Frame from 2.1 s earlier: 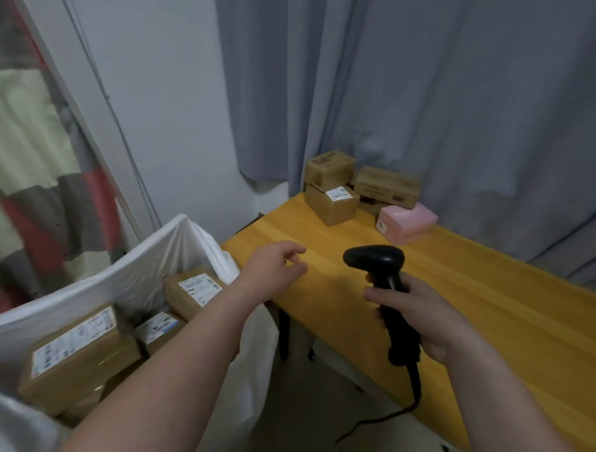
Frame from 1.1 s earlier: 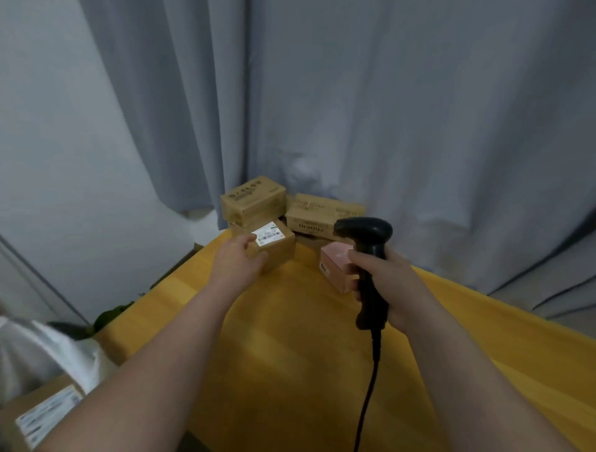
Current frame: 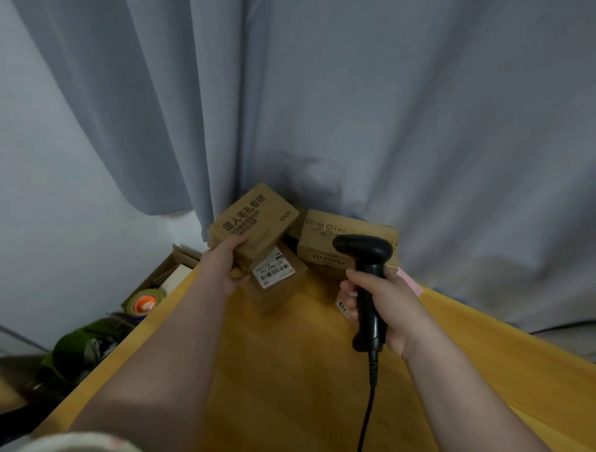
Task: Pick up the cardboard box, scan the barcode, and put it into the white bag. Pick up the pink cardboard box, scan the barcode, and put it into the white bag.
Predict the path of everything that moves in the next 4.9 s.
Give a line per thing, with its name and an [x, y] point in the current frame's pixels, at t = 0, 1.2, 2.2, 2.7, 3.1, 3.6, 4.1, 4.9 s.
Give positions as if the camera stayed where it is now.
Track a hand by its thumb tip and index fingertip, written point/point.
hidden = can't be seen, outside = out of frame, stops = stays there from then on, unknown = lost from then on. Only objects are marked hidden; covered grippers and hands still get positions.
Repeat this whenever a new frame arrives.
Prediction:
brown box with printed Chinese text: [254, 224] outside hidden hidden hidden hidden hidden hidden

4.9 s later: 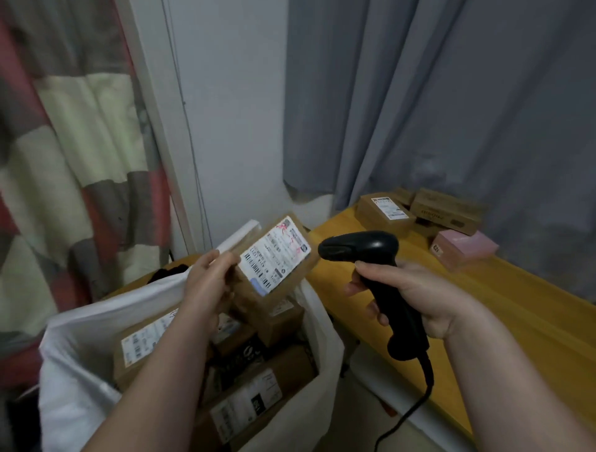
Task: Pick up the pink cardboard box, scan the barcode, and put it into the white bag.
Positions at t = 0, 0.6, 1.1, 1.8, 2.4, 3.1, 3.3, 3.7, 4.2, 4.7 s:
black barcode scanner: [384, 280] [343, 315] [426, 317] outside [554, 273] [554, 282] [580, 291] outside outside outside
brown box with printed Chinese text: [273, 262] [259, 351] [270, 351] stops
pink cardboard box: [463, 249] [463, 249] [463, 249] [463, 249] [463, 249] [476, 252] [501, 266] [561, 265] outside outside
left hand: [238, 256]/[234, 257] [233, 317]/[228, 300] [316, 270]/[318, 259] [482, 277]/[473, 267] [478, 249]/[459, 232] [477, 259]/[458, 243] [484, 259]/[481, 266] [515, 258]/[536, 284] [569, 288]/[563, 269] outside
right hand: [355, 270]/[345, 271] [312, 299]/[314, 309] [399, 297]/[394, 300] [592, 300]/[584, 297] [535, 259]/[531, 261] [535, 267]/[532, 272] [557, 275]/[557, 278] outside outside outside

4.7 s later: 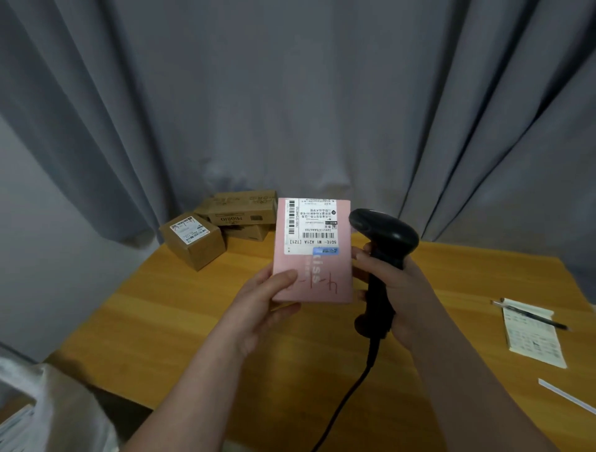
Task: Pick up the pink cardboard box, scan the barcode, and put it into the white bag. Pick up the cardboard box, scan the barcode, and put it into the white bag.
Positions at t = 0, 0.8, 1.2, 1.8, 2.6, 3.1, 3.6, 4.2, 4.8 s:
black barcode scanner: [384, 266] [384, 287] [360, 288] [320, 304] [156, 362] outside outside [84, 442] [123, 421]
pink cardboard box: [313, 250] [316, 262] [281, 259] [219, 282] [79, 344] outside outside outside outside
left hand: [296, 278]/[300, 265] [235, 237]/[253, 240] [266, 272]/[251, 262] [189, 273]/[181, 271] [23, 348]/[27, 341] outside outside outside [24, 421]/[38, 412]
right hand: [353, 258]/[360, 255] [351, 266]/[352, 262] [321, 271]/[334, 266] [282, 310]/[280, 301] [109, 382]/[115, 374] outside outside outside/[90, 418] [87, 446]/[106, 420]

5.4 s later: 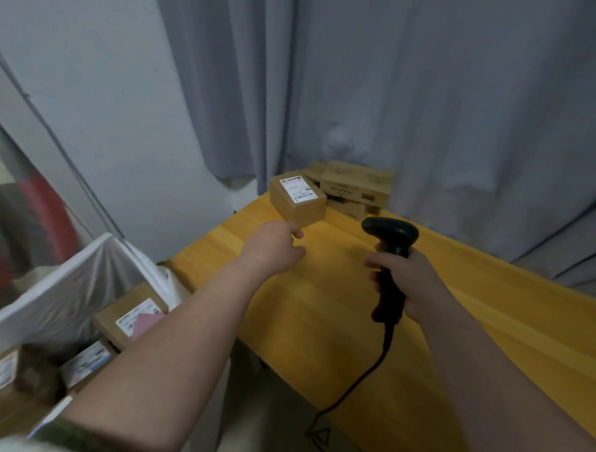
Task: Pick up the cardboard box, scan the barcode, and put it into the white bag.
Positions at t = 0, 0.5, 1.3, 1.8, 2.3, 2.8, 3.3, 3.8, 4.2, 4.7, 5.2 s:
black barcode scanner: [392, 261] [411, 209] [406, 211] [443, 213] [488, 265] [486, 297] [397, 301] [218, 364] [101, 439] outside outside
long brown MIORIO box: [357, 183] [357, 183] [361, 180] [379, 185] [408, 226] [417, 242] [291, 263] [177, 298] [127, 327] [23, 350] [21, 338]
left hand: [303, 244]/[301, 231] [341, 195]/[343, 188] [356, 195]/[366, 178] [373, 179]/[369, 173] [391, 214]/[400, 224] [405, 293]/[377, 254] [237, 282]/[242, 279] [69, 330]/[95, 325] outside/[20, 359] outside outside
right hand: [364, 259]/[370, 252] [389, 206]/[396, 203] [388, 207]/[396, 206] [421, 203]/[431, 203] [451, 250]/[463, 245] [443, 282]/[456, 266] [362, 298]/[362, 288] [175, 374]/[185, 367] outside/[61, 440] outside outside/[2, 442]

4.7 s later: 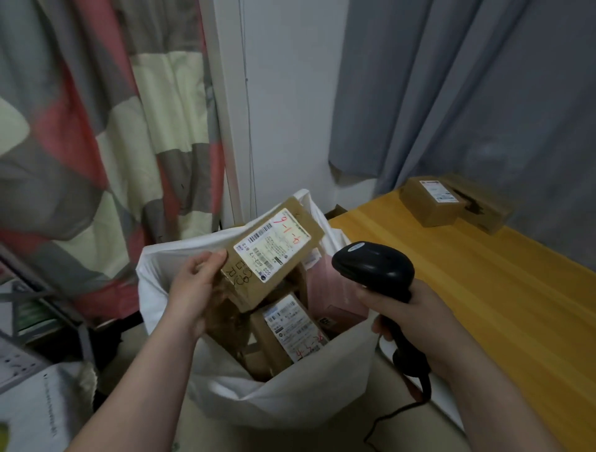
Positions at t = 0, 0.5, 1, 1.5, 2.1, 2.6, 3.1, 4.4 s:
black barcode scanner: [386, 294] [361, 293] [372, 285] [384, 279] [479, 260] [582, 256] [552, 224] [540, 280]
long brown MIORIO box: [269, 252] [264, 244] [273, 262] [276, 267] [260, 278] stops
brown box labeled 4-1-23: [433, 200] [433, 200] [433, 200] [433, 200] [433, 200] [433, 200] [434, 195] [465, 272]
left hand: [225, 250]/[225, 253] [242, 268]/[227, 231] [304, 269]/[297, 247] [313, 291]/[306, 271] [391, 229]/[382, 214] [478, 225]/[468, 218] [474, 205]/[459, 197] [479, 267]/[462, 250]
right hand: [356, 293]/[357, 286] [333, 289]/[338, 285] [347, 281]/[350, 275] [360, 274]/[362, 271] [454, 255]/[455, 255] [558, 244]/[556, 241] [535, 216]/[536, 216] [524, 267]/[523, 270]

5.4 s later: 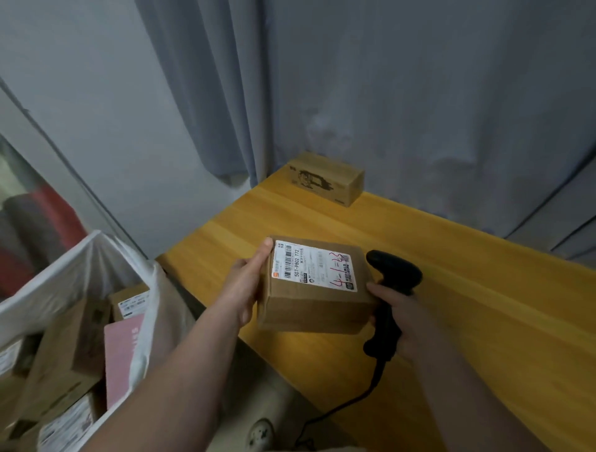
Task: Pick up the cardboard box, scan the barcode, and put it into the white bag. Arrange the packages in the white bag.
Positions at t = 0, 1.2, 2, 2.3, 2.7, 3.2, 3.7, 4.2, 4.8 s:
black barcode scanner: [391, 298] [363, 292] [365, 286] [369, 285] [369, 290] [363, 303] [180, 312] outside [1, 393]
brown box labeled 4-1-23: [315, 284] [316, 292] [317, 291] [317, 292] [316, 294] [310, 297] [175, 271] outside [30, 357]
left hand: [279, 234]/[274, 255] [313, 308]/[285, 276] [314, 309]/[289, 272] [315, 309]/[284, 269] [313, 309]/[288, 276] [292, 312]/[294, 319] [99, 312]/[107, 289] outside outside
right hand: [363, 285]/[368, 285] [332, 281]/[340, 279] [335, 281]/[340, 281] [339, 281]/[345, 280] [338, 286]/[343, 280] [335, 294]/[342, 294] [159, 303]/[159, 306] outside outside

